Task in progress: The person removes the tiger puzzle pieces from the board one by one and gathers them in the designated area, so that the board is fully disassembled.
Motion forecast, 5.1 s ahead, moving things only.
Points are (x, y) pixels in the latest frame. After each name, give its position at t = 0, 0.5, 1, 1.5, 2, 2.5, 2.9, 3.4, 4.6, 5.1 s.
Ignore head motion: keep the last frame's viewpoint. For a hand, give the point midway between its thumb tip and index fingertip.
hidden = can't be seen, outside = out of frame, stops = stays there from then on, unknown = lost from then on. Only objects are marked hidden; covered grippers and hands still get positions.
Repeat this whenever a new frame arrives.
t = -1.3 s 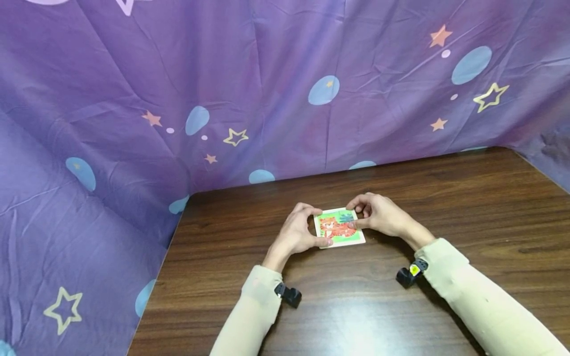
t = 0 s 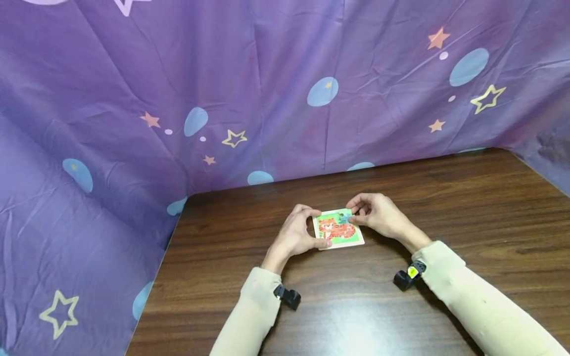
green and blue puzzle piece: (344, 217) (344, 215) (351, 211) (387, 192) (408, 193) (416, 207) stops
right hand: (355, 214) (354, 213) (361, 209) (395, 193) (418, 192) (425, 204) (427, 206) (426, 207) (423, 184) (390, 182)

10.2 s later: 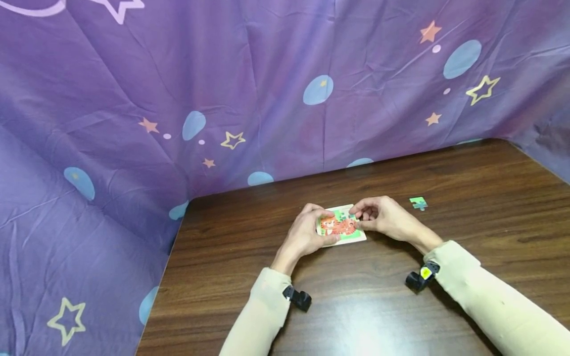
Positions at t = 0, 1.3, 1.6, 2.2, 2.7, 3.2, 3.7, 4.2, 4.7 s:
orange and teal puzzle piece: (349, 219) (407, 181) (420, 188) (429, 211) (427, 218) stops
right hand: (360, 220) (417, 182) (430, 188) (440, 209) (438, 213) stops

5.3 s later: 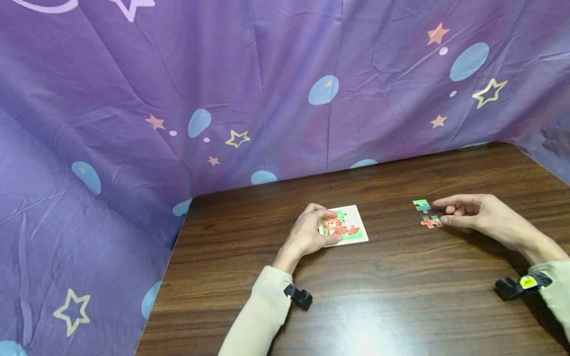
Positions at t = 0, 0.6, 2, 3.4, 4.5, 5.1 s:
right hand: (442, 211) (416, 183) (363, 220) (362, 230) stops

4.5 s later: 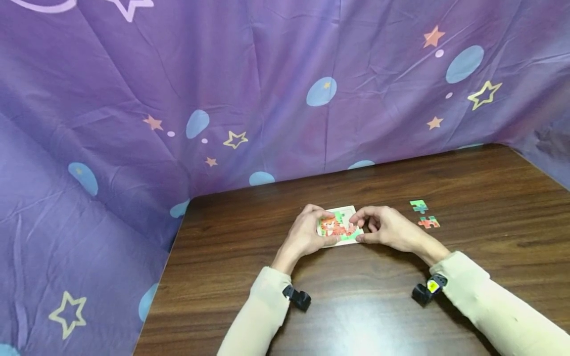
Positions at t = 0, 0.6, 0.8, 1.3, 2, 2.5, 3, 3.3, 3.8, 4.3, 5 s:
orange and green puzzle piece: (355, 232) (355, 232) (355, 232) (355, 229) (403, 195) (447, 191) (446, 217) (441, 230) (441, 238) stops
right hand: (359, 231) (360, 231) (359, 231) (362, 228) (410, 194) (456, 189) (453, 214) (448, 228) (447, 235) stops

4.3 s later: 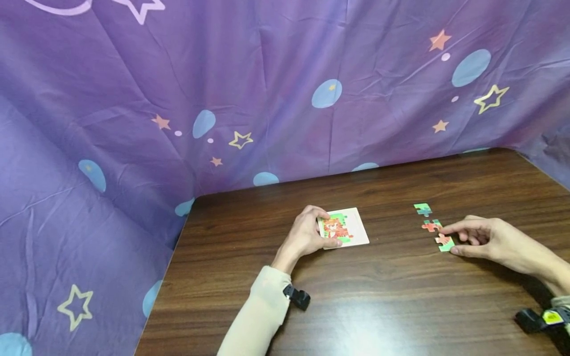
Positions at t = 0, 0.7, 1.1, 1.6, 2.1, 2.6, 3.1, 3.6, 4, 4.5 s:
right hand: (450, 239) (450, 239) (450, 235) (441, 201) (395, 183) (366, 191) (356, 212) (354, 220) stops

